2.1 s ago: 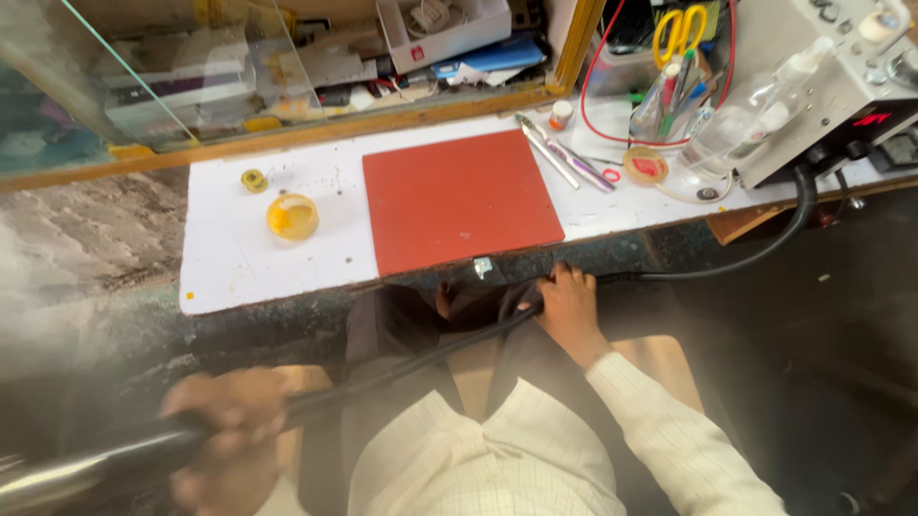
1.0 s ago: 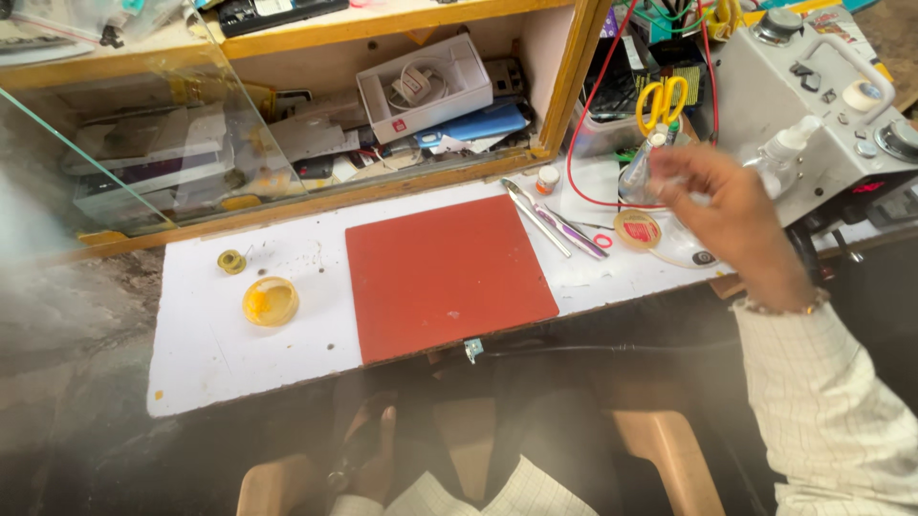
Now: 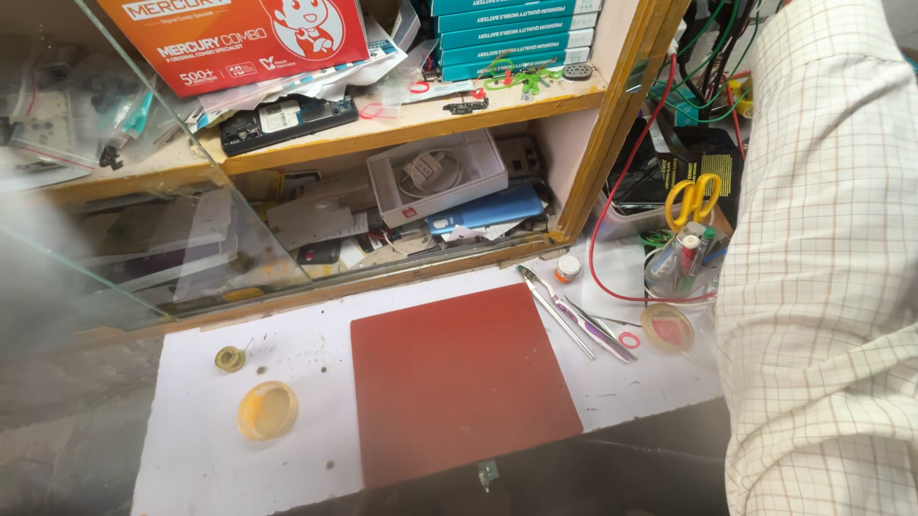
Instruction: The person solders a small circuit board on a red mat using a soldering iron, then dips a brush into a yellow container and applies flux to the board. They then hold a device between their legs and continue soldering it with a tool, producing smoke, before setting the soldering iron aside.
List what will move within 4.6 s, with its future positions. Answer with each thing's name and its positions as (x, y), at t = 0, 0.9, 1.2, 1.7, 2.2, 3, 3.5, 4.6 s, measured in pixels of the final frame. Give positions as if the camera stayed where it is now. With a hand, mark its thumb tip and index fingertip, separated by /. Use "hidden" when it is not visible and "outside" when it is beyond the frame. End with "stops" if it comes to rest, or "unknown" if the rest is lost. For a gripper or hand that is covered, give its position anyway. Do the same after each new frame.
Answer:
black hot air gun with metal nozzle and hose: hidden outside (354, 514) (421, 463) (485, 455) (485, 452) (504, 448) (516, 465)
curved metal tweezers: (595, 324) (595, 324) (595, 324) (595, 324) (580, 312) (608, 318) outside outside
left hand: (404, 478)/(401, 462) (406, 480)/(401, 460) (411, 460)/(405, 449) (463, 434)/(451, 435) (509, 441)/(487, 423) (512, 434)/(496, 426) (518, 445)/(505, 422) (529, 468)/(507, 436)
right hand: (700, 35)/(716, 1) (586, 461)/(591, 421) (553, 402)/(564, 374) (619, 343)/(619, 333) (587, 294)/(589, 287) (609, 288)/(614, 279) outside outside

